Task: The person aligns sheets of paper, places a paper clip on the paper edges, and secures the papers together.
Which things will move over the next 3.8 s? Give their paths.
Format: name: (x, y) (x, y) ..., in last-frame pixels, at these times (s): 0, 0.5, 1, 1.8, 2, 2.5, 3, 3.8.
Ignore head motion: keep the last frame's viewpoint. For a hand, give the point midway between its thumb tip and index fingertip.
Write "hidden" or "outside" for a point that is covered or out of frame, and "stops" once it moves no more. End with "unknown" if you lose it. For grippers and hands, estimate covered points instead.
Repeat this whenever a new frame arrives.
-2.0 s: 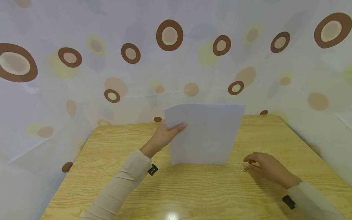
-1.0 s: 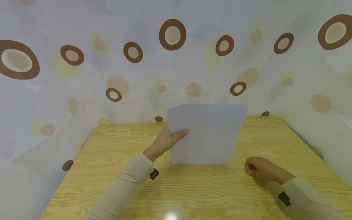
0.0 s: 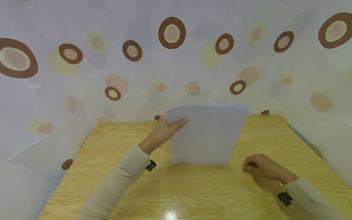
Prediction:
red paper clip: hidden (242, 158) (232, 151) (210, 121) (203, 114) (189, 103) (180, 100) (178, 102)
left hand: (190, 119) (191, 118) (191, 118) (185, 117) (182, 116) stops
right hand: (245, 167) (244, 155) (237, 147) (215, 119) (210, 113) (195, 101) (183, 98) (180, 101)

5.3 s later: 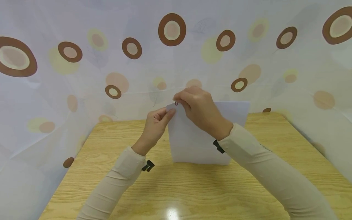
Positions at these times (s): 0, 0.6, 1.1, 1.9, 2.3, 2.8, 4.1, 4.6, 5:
right hand: (179, 101) (179, 103) (182, 102) (182, 104) (182, 104) (185, 103) (186, 107) stops

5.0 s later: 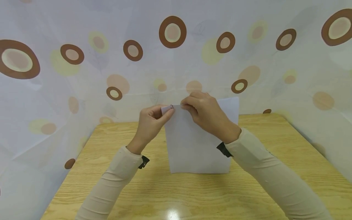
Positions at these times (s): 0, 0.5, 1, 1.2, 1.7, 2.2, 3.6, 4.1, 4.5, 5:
red paper clip: (172, 107) (172, 108) (172, 109) (171, 109) (169, 110) (168, 111) (165, 116) (167, 98) (168, 95) (172, 104)
left hand: (178, 111) (178, 112) (178, 114) (182, 120) (182, 123) (181, 123) (174, 142) (172, 145) (173, 143) (176, 146)
right hand: (186, 108) (186, 108) (186, 108) (185, 108) (203, 110) (227, 117) (225, 151) (225, 147) stops

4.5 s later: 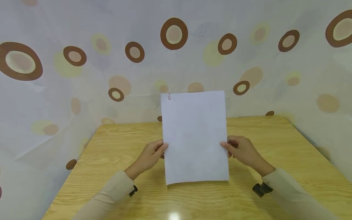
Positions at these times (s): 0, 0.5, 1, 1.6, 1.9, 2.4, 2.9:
stack of white paper sheets: (195, 137) (197, 143) (198, 147) (199, 152) stops
red paper clip: (169, 97) (173, 106) (174, 113) (177, 125) (178, 126) stops
left hand: (174, 145) (176, 148) (178, 150) (179, 153) stops

